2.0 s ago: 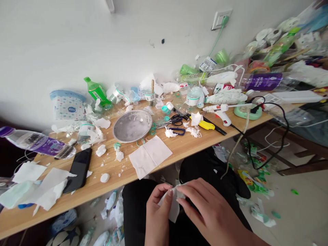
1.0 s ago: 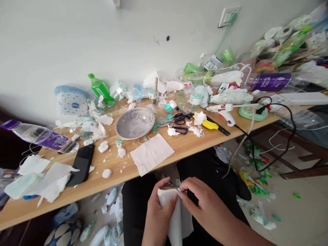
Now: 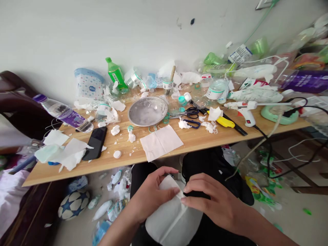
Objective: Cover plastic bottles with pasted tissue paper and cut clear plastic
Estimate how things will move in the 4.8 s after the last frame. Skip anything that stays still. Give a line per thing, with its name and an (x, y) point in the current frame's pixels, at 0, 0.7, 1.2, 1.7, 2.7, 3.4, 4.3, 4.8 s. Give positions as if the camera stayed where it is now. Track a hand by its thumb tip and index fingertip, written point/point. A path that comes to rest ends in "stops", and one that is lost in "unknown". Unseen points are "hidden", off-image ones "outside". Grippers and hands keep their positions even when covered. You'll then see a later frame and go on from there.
white tissue sheet with torn edge: (173, 217) (177, 218) (182, 220) (179, 181) (177, 182) (178, 182) (175, 183) (174, 186)
left hand: (181, 189)/(179, 174) (182, 192)/(180, 172) (177, 187)/(175, 166) unknown
right hand: (196, 202)/(184, 203) (186, 194)/(186, 194) (191, 199)/(182, 196) (193, 189)/(183, 182) (190, 191)/(180, 182) (191, 191)/(180, 183) (189, 191)/(179, 185) (188, 191)/(181, 186)

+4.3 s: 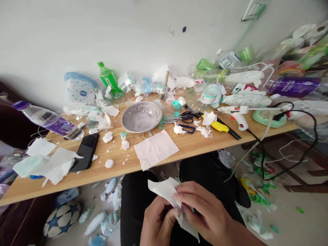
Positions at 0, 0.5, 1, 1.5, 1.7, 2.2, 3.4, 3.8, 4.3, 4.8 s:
white tissue sheet with torn edge: (171, 197) (170, 200) (169, 198) (168, 202) (168, 204) (169, 198) (178, 211) (179, 211) (171, 191) (170, 217)
left hand: (179, 207)/(181, 209) (179, 206)/(181, 208) (172, 203)/(175, 204) (173, 211)/(176, 203) (172, 213)/(172, 205) unknown
right hand: (187, 205)/(175, 199) (185, 205)/(177, 201) (186, 210)/(175, 203) (188, 216)/(178, 206) (188, 216)/(176, 205) (189, 212)/(178, 205) (195, 212)/(181, 203) (192, 211)/(180, 203) (192, 200)/(182, 195) (185, 202)/(173, 198)

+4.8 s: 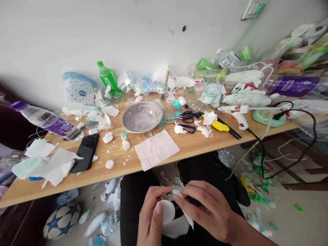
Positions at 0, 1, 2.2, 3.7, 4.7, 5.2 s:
white tissue sheet with torn edge: (173, 217) (176, 225) (182, 230) (183, 224) (184, 223) (183, 220)
left hand: (161, 202)/(166, 189) (177, 198)/(174, 196) (178, 199)/(179, 202) (175, 193)/(174, 194) (179, 193)/(175, 192) (173, 188)/(170, 190)
right hand: (187, 203)/(175, 198) (194, 205)/(175, 194) (180, 192)/(179, 199) (178, 188)/(178, 196) (179, 188)/(177, 194) (183, 187)/(177, 186)

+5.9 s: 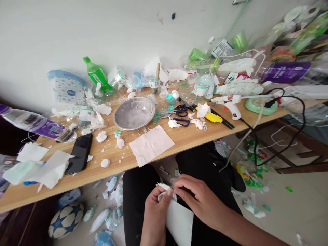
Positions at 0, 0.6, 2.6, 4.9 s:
white tissue sheet with torn edge: (178, 217) (174, 210) hidden hidden
wooden-handled paintbrush: (157, 73) (157, 73) (157, 73) (151, 68)
right hand: (175, 188)/(175, 197) (190, 182)/(180, 182) (154, 146)/(149, 141) (146, 60)/(149, 58)

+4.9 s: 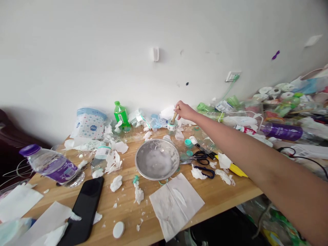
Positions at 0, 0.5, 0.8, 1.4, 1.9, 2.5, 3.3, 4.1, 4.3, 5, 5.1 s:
white tissue sheet with torn edge: hidden hidden outside outside outside hidden hidden outside outside (201, 238) (198, 242)
wooden-handled paintbrush: (175, 115) (210, 97) (210, 191) (191, 183) (188, 183) (187, 183) (185, 181) (191, 183) (193, 185) (198, 186) (216, 184)
right hand: (172, 110)/(174, 108) (221, 76)/(218, 75) (203, 166)/(203, 175) (184, 165)/(192, 174) (181, 169)/(191, 178) (180, 171)/(189, 179) (181, 174)/(185, 180) (192, 183)/(189, 183) (192, 185)/(189, 183) (204, 186)/(198, 182) (232, 190)/(222, 181)

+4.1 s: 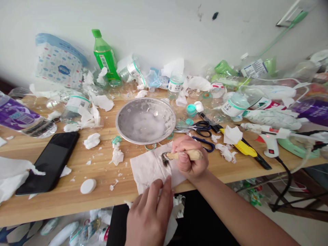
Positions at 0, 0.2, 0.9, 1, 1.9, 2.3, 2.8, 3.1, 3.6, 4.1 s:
white tissue sheet with torn edge: (171, 229) (177, 220) (177, 210) (172, 214) (168, 219) (164, 230) outside (147, 245) (137, 235) hidden
small torn tissue strip: (165, 167) (165, 167) (165, 167) (165, 167) (164, 177) (161, 180) (158, 198) (158, 193) (156, 184) (154, 183)
wooden-handled paintbrush: (180, 156) (182, 159) (190, 161) (222, 164) (190, 172) (237, 185) (170, 171) (180, 173) outside (194, 60)
flat pinkish-white tissue sheet: (155, 169) (155, 169) (155, 169) (155, 169) (156, 171) (157, 172) (154, 173) (157, 175) (162, 173) (162, 173)
left hand: (165, 193)/(170, 178) (167, 189)/(171, 177) (168, 184)/(171, 177) (166, 190)/(168, 182) (162, 196)/(167, 188) (157, 201)/(161, 194) (147, 210)/(156, 209) unknown
right hand: (181, 156)/(177, 155) (182, 158)/(177, 155) (201, 163)/(191, 155) (260, 179)/(235, 160) (193, 170)/(195, 171) (292, 176)/(264, 181) (188, 141)/(184, 154) (211, 144)/(196, 157) outside (197, 46)/(199, 50)

